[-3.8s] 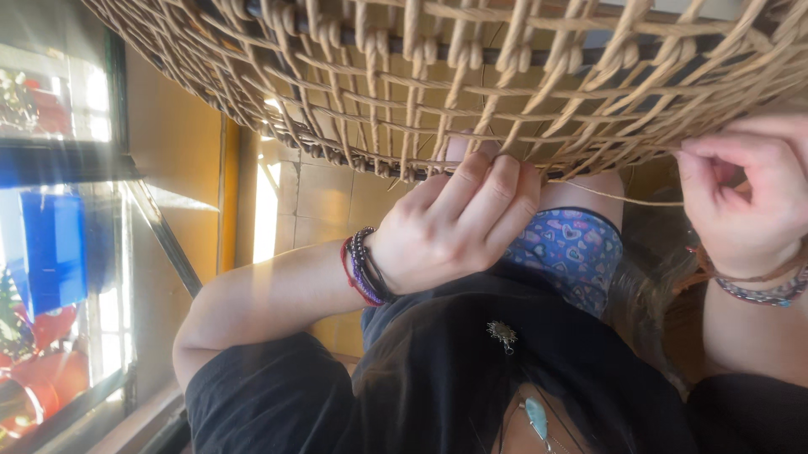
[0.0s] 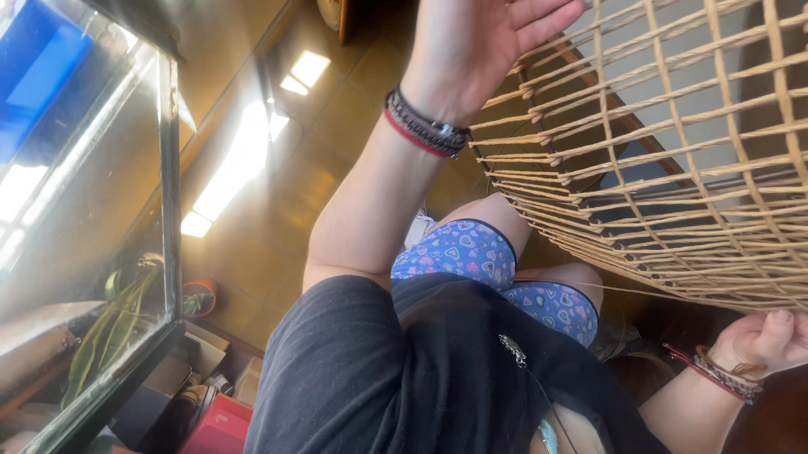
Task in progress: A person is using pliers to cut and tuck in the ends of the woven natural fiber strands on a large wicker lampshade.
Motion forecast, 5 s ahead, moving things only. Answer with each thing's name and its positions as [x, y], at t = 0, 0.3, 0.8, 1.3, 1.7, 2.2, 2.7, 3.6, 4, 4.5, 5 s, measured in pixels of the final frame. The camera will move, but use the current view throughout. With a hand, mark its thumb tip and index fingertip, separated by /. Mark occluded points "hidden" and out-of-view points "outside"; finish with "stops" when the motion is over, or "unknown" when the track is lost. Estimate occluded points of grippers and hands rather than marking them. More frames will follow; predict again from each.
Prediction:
large wicker lampshade: hidden [661, 134] [705, 187] [715, 221] [720, 242] [716, 257] [737, 283] [745, 284] [762, 295] [740, 278] [764, 287]
long natural fiber strand: [656, 294] [650, 295] [647, 299] [660, 300] [668, 303] [656, 294] [660, 301] [665, 319] [679, 309] [695, 309] [703, 323]
right hand: [779, 313]/[794, 308] [769, 319]/[775, 332] [753, 314]/[745, 334] [751, 306]/[735, 322] [758, 300]/[739, 319] [745, 293]/[733, 304] [751, 293]/[736, 309] [726, 280]/[740, 303] [749, 286]/[747, 316] [765, 295]/[749, 323] [757, 298]/[746, 327]

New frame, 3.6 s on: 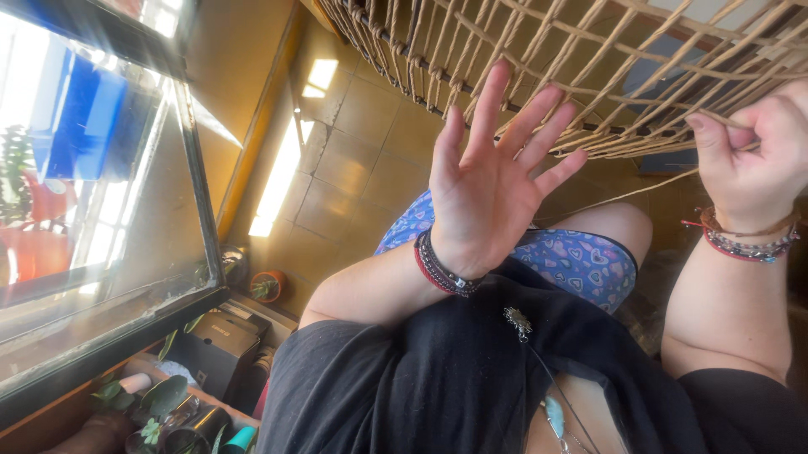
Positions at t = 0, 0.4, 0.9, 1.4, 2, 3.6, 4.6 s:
large wicker lampshade: [574, 69] [591, 72] [592, 70] [617, 68] [548, 40] outside outside
long natural fiber strand: [638, 192] [635, 169] [639, 160] [636, 171] [646, 168] [650, 188] [638, 166]
left hand: [459, 107]/[504, 62] [452, 80]/[523, 28] [435, 95]/[516, 36] [443, 125]/[504, 39] [347, 60]/[406, 16] [429, 73]/outside [576, 117]/[597, 105]
right hand: [696, 114]/[742, 142] [712, 105]/[744, 154] [716, 104]/[737, 159] [697, 108]/[723, 162] [726, 121]/[747, 164] [767, 169]/[772, 177] [706, 124]/[720, 171]

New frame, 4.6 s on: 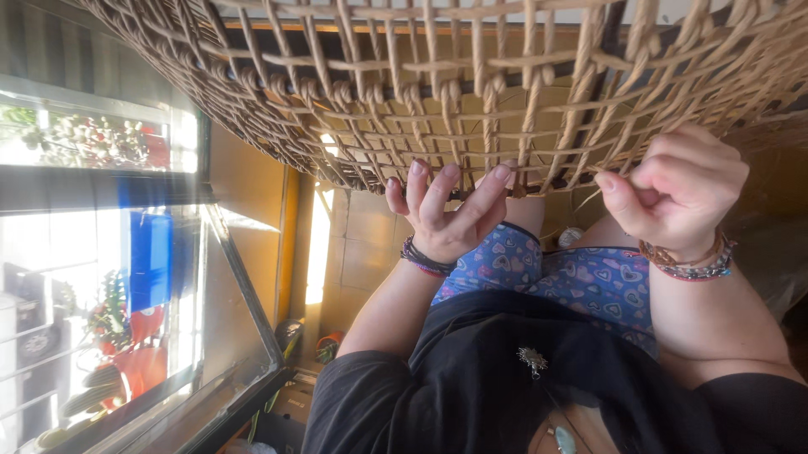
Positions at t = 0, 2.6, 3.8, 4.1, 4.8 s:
large wicker lampshade: [454, 86] [485, 72] [452, 54] [471, 77] [473, 83]
long natural fiber strand: [591, 197] [551, 231] [583, 260] stops
left hand: [499, 179]/[505, 172] [439, 206]/[423, 164] [462, 200]/[421, 192] [427, 193]/[430, 188] [323, 140]/[309, 151]
right hand: [603, 173]/[647, 205] [705, 119]/[701, 127] [781, 90]/[733, 97] [713, 132]/[670, 141] [589, 170]/[558, 160]

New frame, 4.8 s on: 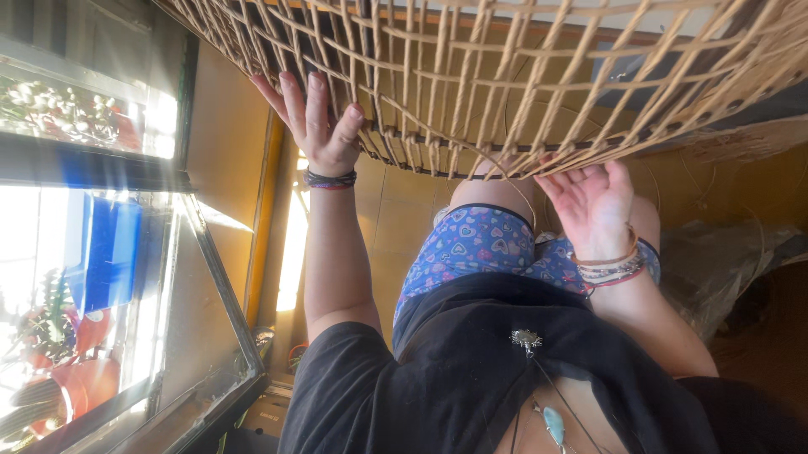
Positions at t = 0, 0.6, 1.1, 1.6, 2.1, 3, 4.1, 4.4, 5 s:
large wicker lampshade: [486, 76] [481, 77] [506, 99] stops
long natural fiber strand: [499, 170] [499, 170] [534, 218] [616, 271] [600, 296] [587, 251] [581, 222] [588, 252] [617, 281]
left hand: [359, 109]/[356, 112] [341, 139]/[345, 127] [479, 213]/[494, 199] [562, 285]/[587, 228] [573, 299]/[594, 263] [458, 249]/[472, 233] [466, 236]/[474, 223] [467, 244]/[469, 253] [570, 287]/[592, 258]
right hand: [605, 153]/[572, 146] [565, 162]/[535, 155] [572, 218]/[561, 216] [660, 283]/[637, 258] [635, 282]/[635, 280] [708, 272]/[710, 265] [709, 275]/[703, 266] [702, 275]/[702, 270] [630, 284]/[639, 281]

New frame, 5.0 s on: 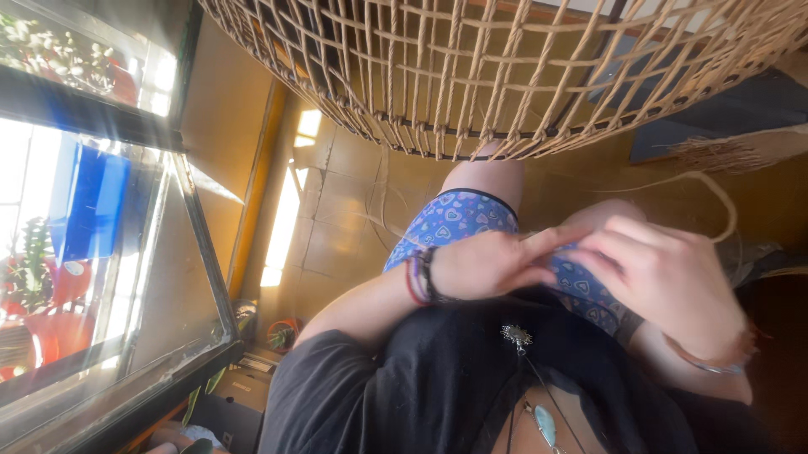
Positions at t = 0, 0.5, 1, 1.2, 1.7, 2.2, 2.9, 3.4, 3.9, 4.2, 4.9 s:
long natural fiber strand: [574, 246] [550, 224] [552, 233] [533, 210] [515, 235] [471, 178] [422, 193] [397, 203] [385, 179] [447, 216] [547, 186]
left hand: [534, 258]/[558, 231] [454, 225]/[454, 237] [497, 247]/[528, 212] [445, 213]/[453, 220] [472, 239]/[493, 211] [380, 188]/[399, 180] [352, 207]/[349, 213] [379, 210]/[378, 203] [369, 186]/[383, 174] [425, 210]/[437, 211] [532, 188]/[540, 198]
right hand: [589, 254]/[598, 253] [631, 252]/[639, 250] [581, 248]/[591, 241] [615, 232]/[619, 233] [534, 235]/[542, 231] [545, 204]/[552, 201] [486, 201]/[491, 196] [407, 200]/[416, 198] [403, 171]/[409, 172] [456, 224]/[456, 201] [684, 50]/[732, 27]

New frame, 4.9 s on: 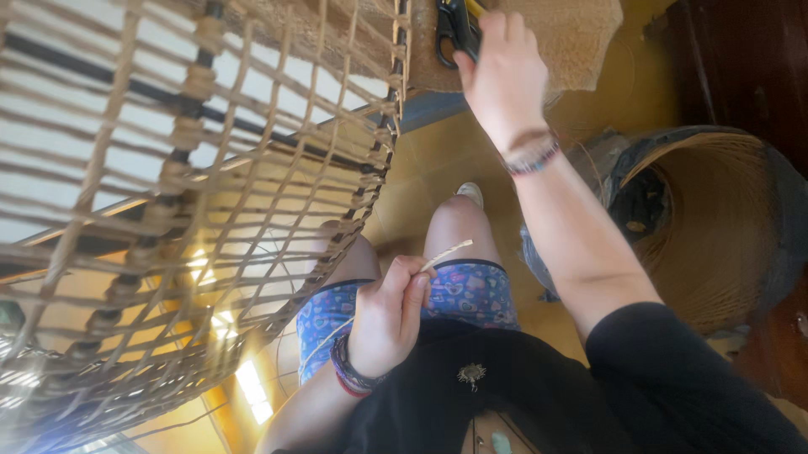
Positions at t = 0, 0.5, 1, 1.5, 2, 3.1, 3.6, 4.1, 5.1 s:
long natural fiber strand: [429, 264] [479, 262] [523, 284] [194, 378] [180, 333] [182, 316] [274, 316] [249, 313] [307, 316]
yellow and black pliers: [470, 23] [500, 174] [511, 230] [388, 301] [310, 308] [355, 271] [433, 267] [388, 263] [452, 247]
left hand: [418, 276]/[431, 275] [477, 272]/[489, 277] [502, 299]/[516, 290] [181, 391]/[166, 385] [169, 340]/[163, 337] [263, 304]/[247, 312] [324, 317]/[321, 294] [296, 291]/[297, 300] [351, 290]/[349, 293]
right hand: [461, 59]/[483, 27] [558, 202]/[543, 169] [489, 283]/[476, 272] [402, 338]/[388, 344] [339, 351]/[300, 346] [381, 301]/[358, 292] [457, 289]/[431, 271] [416, 287]/[380, 287] [473, 267]/[442, 260]

